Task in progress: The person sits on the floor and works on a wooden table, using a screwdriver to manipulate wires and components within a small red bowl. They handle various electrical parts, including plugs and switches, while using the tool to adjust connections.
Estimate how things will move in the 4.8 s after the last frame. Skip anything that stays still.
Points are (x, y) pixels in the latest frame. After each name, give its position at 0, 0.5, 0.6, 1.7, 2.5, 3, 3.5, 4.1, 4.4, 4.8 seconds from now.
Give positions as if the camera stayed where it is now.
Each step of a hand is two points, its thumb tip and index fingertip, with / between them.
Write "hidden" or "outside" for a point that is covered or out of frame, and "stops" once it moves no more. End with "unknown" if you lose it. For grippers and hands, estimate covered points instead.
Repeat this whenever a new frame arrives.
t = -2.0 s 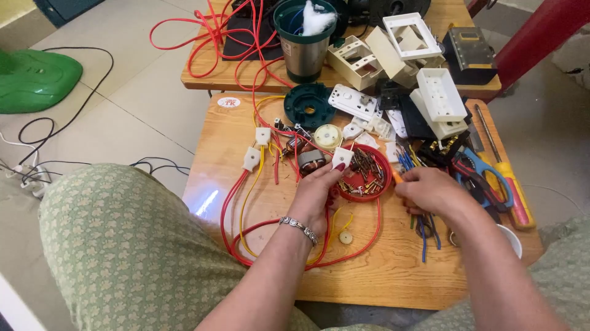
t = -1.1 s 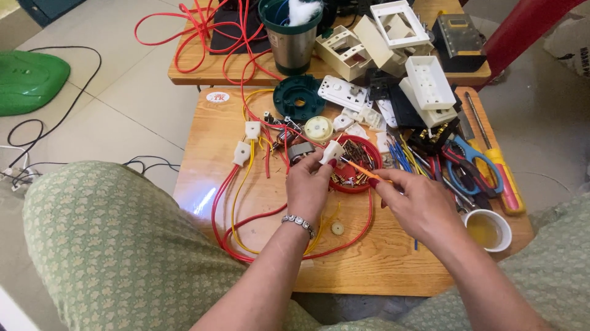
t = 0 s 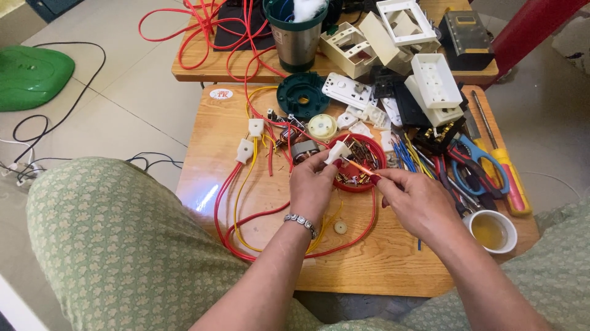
orange tester screwdriver: (363, 170) (362, 167) (363, 166) (365, 171) (375, 178) (374, 178) (376, 178) (373, 176) (374, 177) (368, 173)
right hand: (387, 186)/(379, 179) (386, 185)/(379, 180) (386, 185)/(380, 180) (386, 187)/(381, 188) (379, 193)/(384, 183) (378, 193)/(384, 183) (380, 194)/(385, 180) (379, 191)/(383, 182) (381, 189)/(382, 180) (387, 187)/(384, 187)

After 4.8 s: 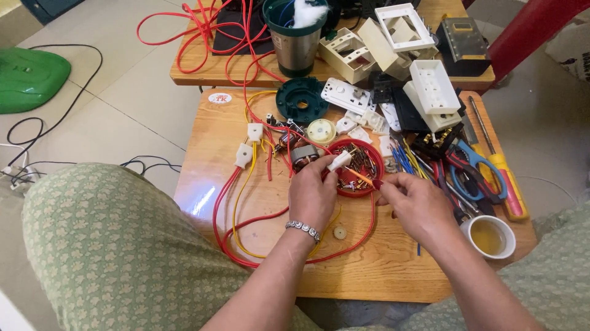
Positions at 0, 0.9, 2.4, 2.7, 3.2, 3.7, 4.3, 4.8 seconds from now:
right hand: (383, 191)/(380, 191) (378, 196)/(368, 181) (378, 194)/(365, 186) (378, 200)/(364, 187) (376, 200)/(369, 182) (378, 191)/(367, 182) (370, 199)/(361, 185) (370, 196)/(363, 185)

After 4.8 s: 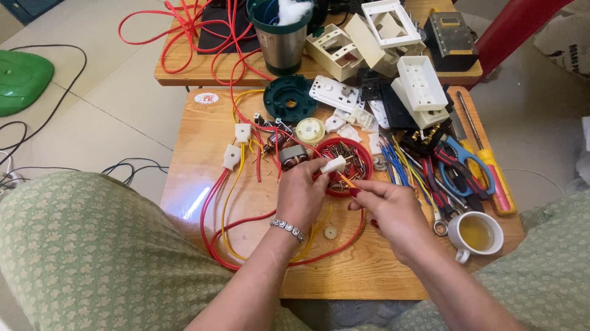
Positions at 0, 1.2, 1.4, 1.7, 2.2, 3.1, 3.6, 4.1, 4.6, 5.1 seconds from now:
orange tester screwdriver: (348, 183) (370, 158) (384, 141) (378, 142) (376, 138) (383, 128) (402, 127) (387, 134) (383, 139) (380, 139)
white two-pin plug with red cord: (334, 165) (324, 153) (341, 162) (351, 166) (349, 161) (344, 154) (355, 143) (232, 112) (229, 120) (248, 129)
left hand: (324, 178)/(330, 162) (333, 164)/(325, 156) (345, 166)/(342, 161) (348, 172)/(347, 170) (346, 169)/(346, 167) (350, 166)/(337, 158) (334, 166)/(342, 159) (242, 140)/(241, 131) (241, 143)/(223, 131) (249, 138)/(245, 123)
right hand: (360, 196)/(353, 185) (369, 170)/(372, 145) (364, 146)/(368, 150) (352, 145)/(354, 151) (353, 144)/(356, 148) (367, 131)/(363, 142) (386, 124)/(382, 135) (374, 136)/(368, 142) (372, 140)/(365, 145) (369, 142)/(362, 147)

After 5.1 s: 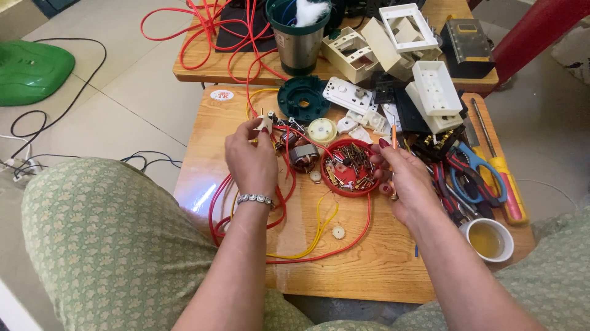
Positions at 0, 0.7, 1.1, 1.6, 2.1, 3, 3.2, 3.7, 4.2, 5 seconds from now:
orange tester screwdriver: (394, 141) (393, 141) (391, 146) (366, 148) (345, 161) (386, 155) (397, 150) (398, 135) (379, 145) (386, 138)
long red twin cable: (281, 127) (289, 128) (303, 108) (331, 144) (314, 159) (308, 147) (327, 147) (353, 150) (357, 160) (352, 160)
left hand: (265, 134)/(262, 119) (288, 147)/(284, 128) (319, 134)/(315, 117) (358, 194)/(358, 182) (291, 133)/(302, 133) (273, 145)/(276, 151) (294, 149)/(299, 157) (273, 137)/(217, 134) (358, 172)/(353, 160) (350, 168)/(352, 163)
right hand: (382, 143)/(375, 148) (381, 145)/(374, 148) (377, 153)/(375, 150) (353, 154)/(349, 154) (340, 178)/(331, 169) (414, 126)/(377, 125) (392, 128)/(386, 126) (384, 134)/(379, 134) (358, 151)/(361, 154) (366, 144)/(370, 154)

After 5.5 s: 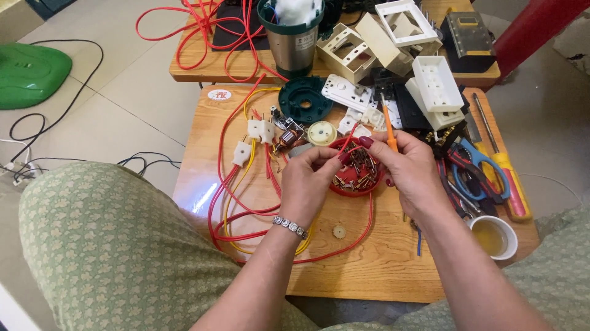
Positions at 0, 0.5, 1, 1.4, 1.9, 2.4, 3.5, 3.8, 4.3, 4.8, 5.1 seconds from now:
orange tester screwdriver: (390, 132) (385, 131) (392, 129) (386, 127) (381, 137) (376, 150) (384, 152) (385, 145) (382, 138) (379, 140) (375, 150)
long red twin cable: (346, 152) (346, 151) (341, 145) (342, 145) (344, 161) (344, 174) (341, 167) (344, 166) (341, 164) (339, 163) (342, 175)
left hand: (343, 161)/(343, 156) (343, 162)/(343, 156) (338, 157)/(339, 153) (337, 158)/(340, 154) (340, 174)/(343, 163) (336, 176)/(342, 169) (338, 173)/(343, 166) (343, 169)/(347, 161) (343, 170)/(347, 161) (341, 173)/(343, 162) (341, 177)/(346, 170)
right hand: (365, 139)/(372, 142) (369, 140)/(371, 149) (377, 135)/(374, 134) (366, 138)/(367, 140) (370, 152)/(371, 159) (371, 164)/(373, 178) (373, 166)/(371, 160) (371, 158)/(372, 157) (364, 155)/(363, 147) (365, 149)/(367, 159) (368, 163)/(370, 172)

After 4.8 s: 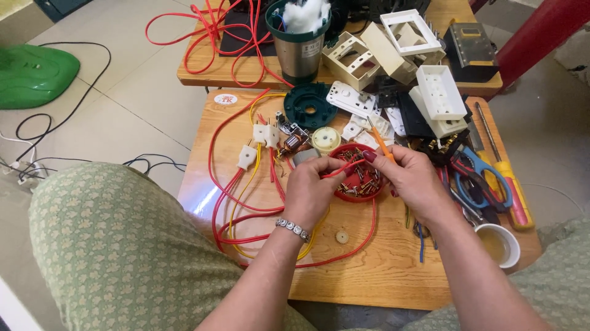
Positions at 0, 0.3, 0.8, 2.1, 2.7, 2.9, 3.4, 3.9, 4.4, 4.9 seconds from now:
orange tester screwdriver: (383, 147) (379, 156) (393, 146) (379, 143) (421, 133) (413, 145) (372, 162) (372, 172) (375, 170) (378, 165)
long red twin cable: (343, 169) (346, 180) (340, 169) (340, 172) (356, 195) (355, 202) (352, 200) (357, 198) stops
left hand: (345, 178)/(348, 168) (345, 183)/(350, 175) (342, 177)/(344, 170) (340, 176)/(344, 168) (356, 203)/(360, 193) (347, 210)/(355, 203) (313, 193)/(328, 186) (336, 187)/(343, 185) (340, 188)/(346, 186) (342, 186)/(345, 181)
right hand: (370, 155)/(371, 165) (372, 169)/(374, 178) (378, 155)/(376, 162) (356, 158)/(356, 152) (400, 138)/(400, 140) (398, 157)/(398, 153) (364, 180)/(363, 173) (372, 189)/(369, 185) (370, 191)/(376, 190) (374, 181)/(373, 176)

